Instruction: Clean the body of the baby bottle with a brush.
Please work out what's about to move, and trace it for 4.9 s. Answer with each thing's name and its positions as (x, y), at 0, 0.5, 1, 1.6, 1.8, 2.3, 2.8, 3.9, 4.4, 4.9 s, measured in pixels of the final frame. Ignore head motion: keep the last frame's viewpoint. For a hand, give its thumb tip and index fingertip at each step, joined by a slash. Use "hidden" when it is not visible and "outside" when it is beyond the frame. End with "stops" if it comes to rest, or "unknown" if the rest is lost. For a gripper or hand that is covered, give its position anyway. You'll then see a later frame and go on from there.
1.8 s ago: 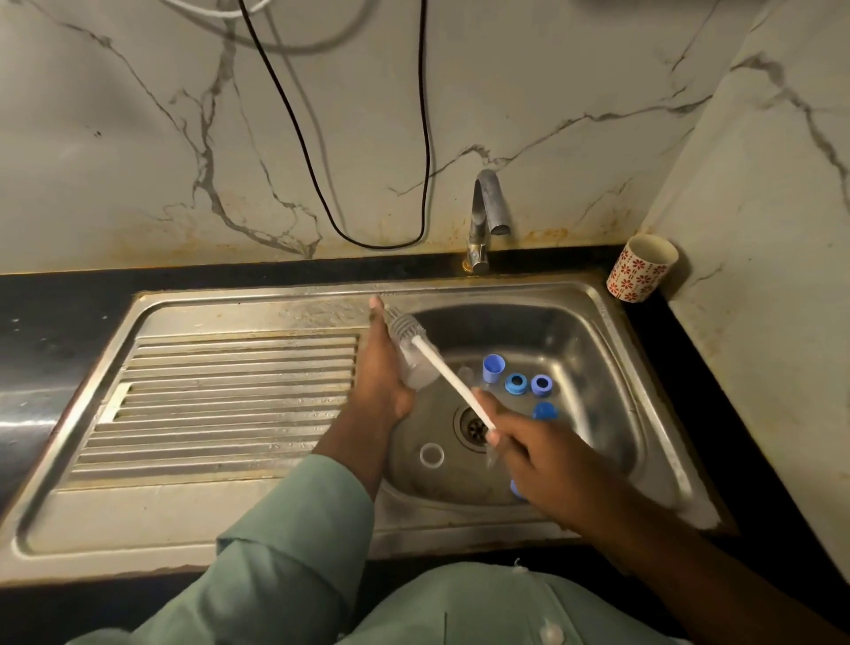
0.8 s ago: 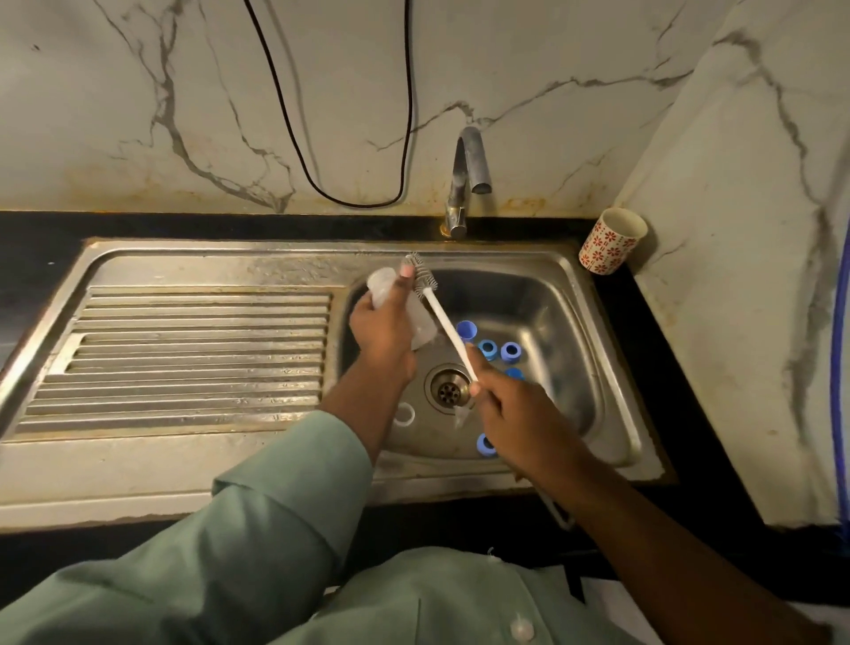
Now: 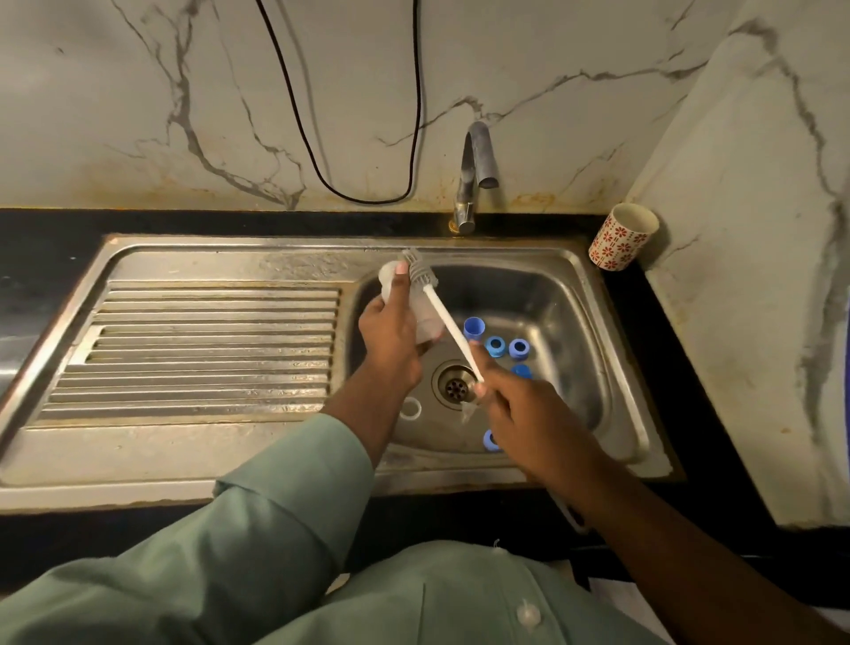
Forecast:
white and grey bottle brush: (465, 348) (462, 365) (452, 354) (441, 337) (456, 360) (455, 351) (457, 333) (424, 292) (443, 303) (443, 336)
clear plastic baby bottle: (416, 305) (373, 286) (380, 296) (390, 299) (374, 291) (380, 292) (400, 300) (360, 264) (388, 272) (354, 264)
left hand: (406, 271)/(411, 285) (359, 261)/(369, 276) (366, 272)/(381, 283) (369, 276)/(388, 289) (363, 270)/(366, 281) (369, 265)/(372, 276) (398, 279)/(395, 282) (338, 239)/(351, 255) (377, 242)/(388, 262) (327, 259)/(352, 263)
right hand: (476, 383)/(466, 336) (479, 407)/(460, 354) (468, 378)/(445, 350) (457, 362)/(448, 335) (474, 393)/(461, 359) (474, 384)/(462, 355) (472, 358)/(464, 336) (448, 311)/(436, 302) (461, 320)/(451, 309) (463, 356)/(450, 344)

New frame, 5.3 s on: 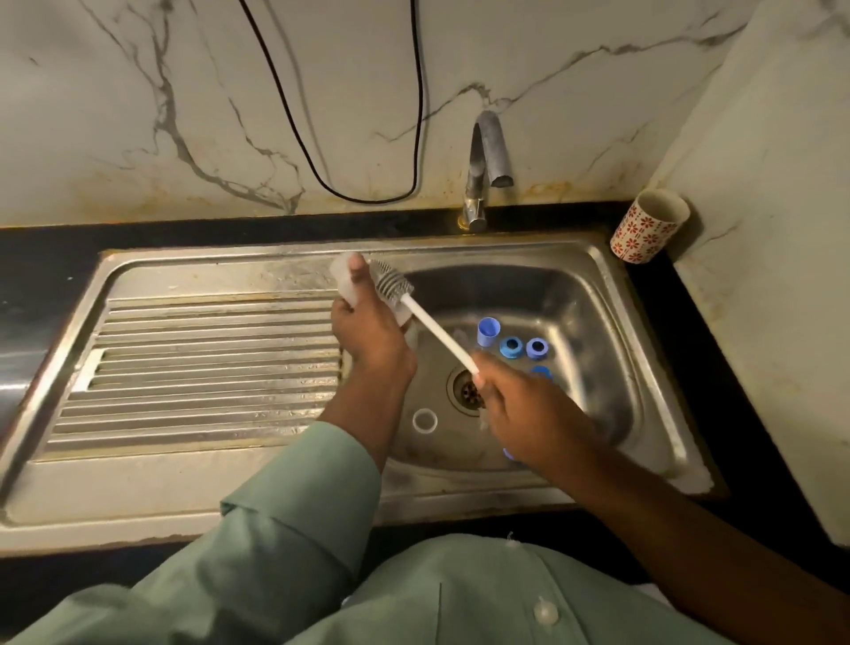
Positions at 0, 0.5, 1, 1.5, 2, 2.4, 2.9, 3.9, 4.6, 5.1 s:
white and grey bottle brush: (457, 350) (460, 356) (463, 325) (475, 364) (476, 337) (483, 356) (468, 330) (479, 318) (489, 355) (483, 357)
clear plastic baby bottle: (375, 287) (367, 294) (404, 296) (382, 288) (414, 294) (389, 282) (417, 301) (425, 292) (383, 271) (383, 277)
left hand: (362, 263)/(374, 281) (344, 274)/(360, 283) (409, 266)/(391, 281) (365, 262)/(380, 274) (400, 276)/(402, 278) (400, 261)/(366, 272) (398, 278)/(411, 283) (429, 267)/(422, 272) (384, 251)/(372, 271) (378, 256)/(383, 278)
right hand: (478, 375)/(466, 362) (481, 380)/(469, 360) (483, 352)/(473, 340) (495, 395)/(478, 372) (491, 366)/(481, 339) (502, 384)/(489, 356) (485, 355)/(476, 345) (495, 344)/(482, 334) (500, 376)/(487, 362) (494, 376)/(482, 358)

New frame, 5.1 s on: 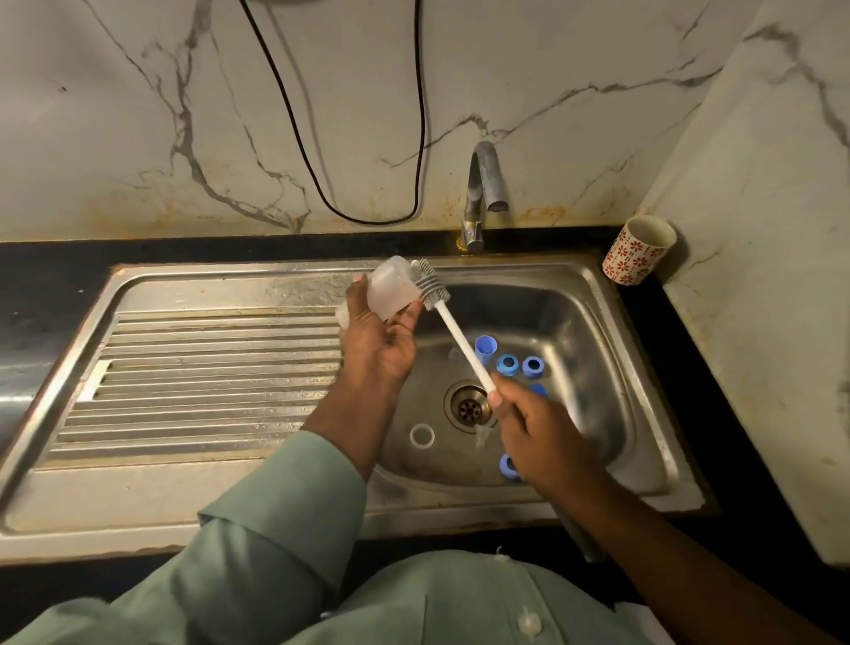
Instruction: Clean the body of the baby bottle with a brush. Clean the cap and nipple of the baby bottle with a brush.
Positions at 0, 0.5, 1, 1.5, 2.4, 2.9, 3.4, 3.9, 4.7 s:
white and grey bottle brush: (478, 367) (485, 366) (515, 363) (494, 378) (507, 374) (544, 366) (577, 370) (596, 392) (528, 346)
clear plastic baby bottle: (384, 291) (390, 287) (415, 289) (404, 309) hidden hidden (406, 393) stops
blue bottle screw ring: (509, 467) (509, 467) (509, 467) (509, 467) (509, 467) (509, 467) (509, 467) (518, 460) (408, 371)
left hand: (380, 271)/(384, 293) (385, 270)/(385, 288) (420, 289)/(393, 270) (428, 309)/(396, 295) (401, 392)/(414, 364) (420, 400)/(415, 368) (523, 450)/(509, 429) (526, 458)/(519, 447) (403, 341)/(421, 368)
right hand: (489, 385)/(478, 368) (494, 377)/(474, 372) (523, 367)/(497, 372) (511, 392)/(494, 390) (516, 387)/(513, 383) (555, 378)/(546, 375) (590, 382)/(581, 385) (608, 403)/(600, 402) (576, 349)/(553, 327)

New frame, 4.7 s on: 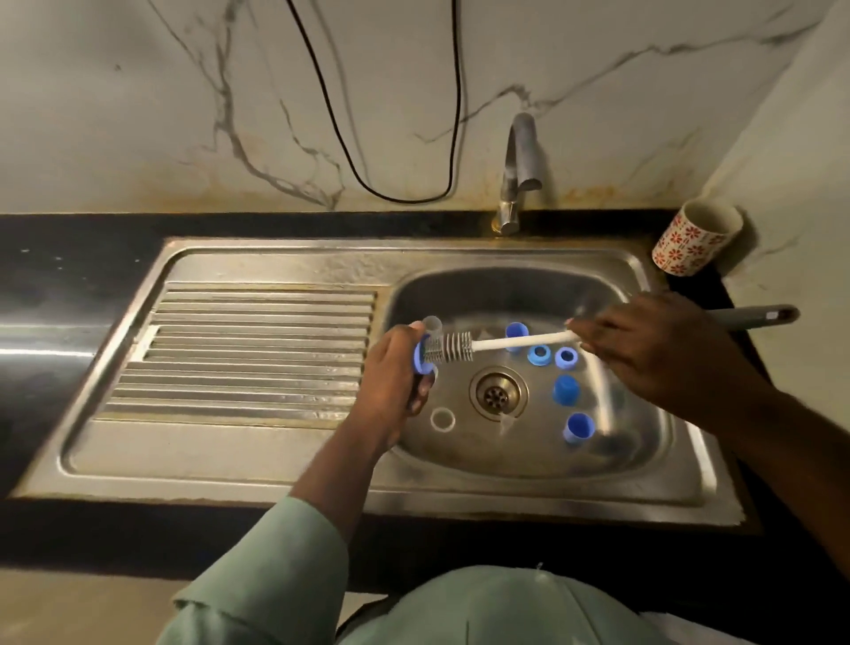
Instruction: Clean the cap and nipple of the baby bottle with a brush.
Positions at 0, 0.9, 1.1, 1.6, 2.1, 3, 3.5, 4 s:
white and grey bottle brush: (551, 338) (503, 369) (504, 359) (510, 362) (510, 375) (512, 375) (525, 366) (524, 337)
blue bottle screw ring: (422, 355) (398, 340) (403, 338) (410, 341) (411, 345) (415, 343) (435, 351) (429, 360)
left hand: (419, 325)/(436, 353) (397, 311)/(411, 338) (396, 316)/(414, 338) (405, 316)/(421, 345) (407, 321)/(420, 345) (411, 324)/(420, 352) (428, 327)/(437, 354) (433, 333)/(437, 371)
right hand: (605, 344)/(581, 319) (518, 366)/(520, 373) (520, 361)/(523, 375) (528, 368)/(533, 384) (526, 379)/(529, 400) (527, 387)/(529, 403) (538, 368)/(542, 383) (543, 335)/(561, 327)

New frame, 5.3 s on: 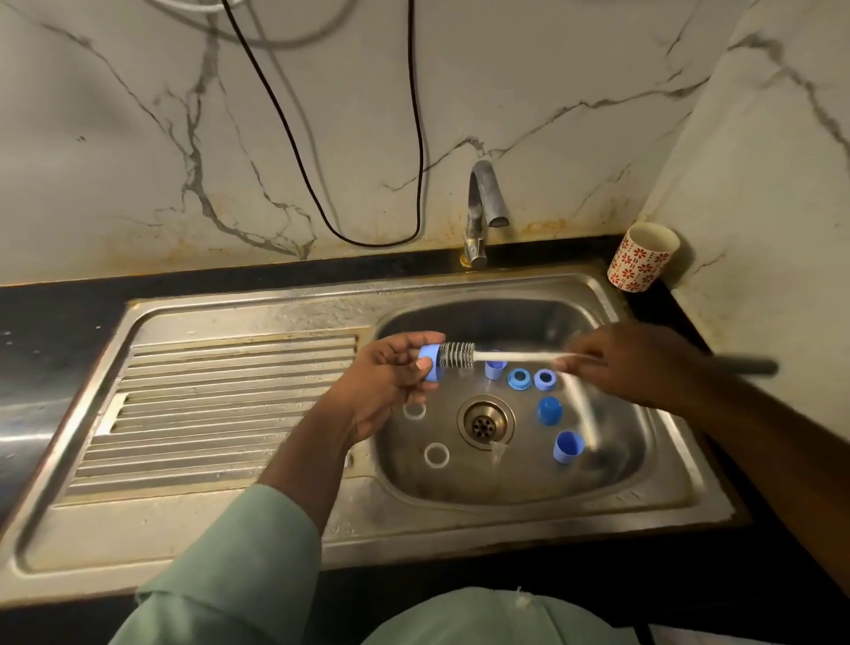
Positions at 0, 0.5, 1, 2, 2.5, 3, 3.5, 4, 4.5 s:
white and grey bottle brush: (542, 356) (568, 317) (541, 361) (518, 379) (489, 385) (485, 377) (490, 369) (477, 370) (451, 370)
blue bottle screw ring: (429, 362) (424, 355) (430, 347) (412, 338) (391, 331) (395, 332) (411, 330) (394, 322) (382, 318)
left hand: (428, 361)/(441, 340) (422, 351)/(433, 339) (427, 346)/(442, 330) (409, 323)/(418, 329) (399, 312)/(401, 312) (403, 318)/(399, 309) (412, 311)/(402, 311) (401, 307)/(395, 309) (387, 302)/(389, 301)
right hand: (552, 354)/(565, 369) (585, 322)/(580, 321) (550, 362)/(570, 383) (531, 400)/(512, 366) (502, 402)/(481, 400) (498, 390)/(476, 380) (502, 385)/(486, 386) (489, 386)/(472, 387) (462, 386)/(446, 386)

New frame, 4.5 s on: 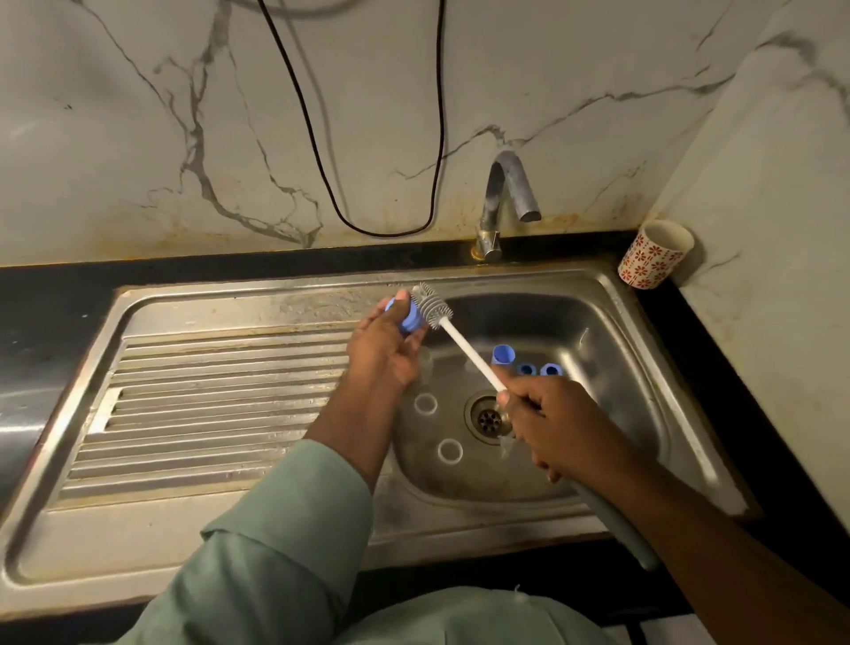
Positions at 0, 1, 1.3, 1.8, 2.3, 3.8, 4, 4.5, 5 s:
white and grey bottle brush: (487, 372) (496, 359) (503, 358) (492, 360) (491, 359) (576, 373) (583, 365) (578, 354) (582, 362)
blue bottle screw ring: (405, 315) (428, 320) (444, 324) (434, 328) (427, 320) (491, 333) (507, 335) (505, 326) (502, 320)
left hand: (412, 299)/(411, 297) (433, 304)/(427, 303) (443, 307)/(435, 311) (435, 309)/(434, 313) (432, 303)/(430, 308) (499, 321)/(480, 325) (516, 325)/(503, 324) (513, 313)/(500, 310) (507, 304)/(494, 307)
right hand: (498, 389)/(483, 389) (509, 378)/(490, 376) (515, 376)/(506, 385) (503, 379)/(490, 383) (500, 375)/(495, 387) (594, 390)/(576, 397) (598, 381)/(582, 390) (590, 372)/(581, 388) (593, 383)/(587, 403)

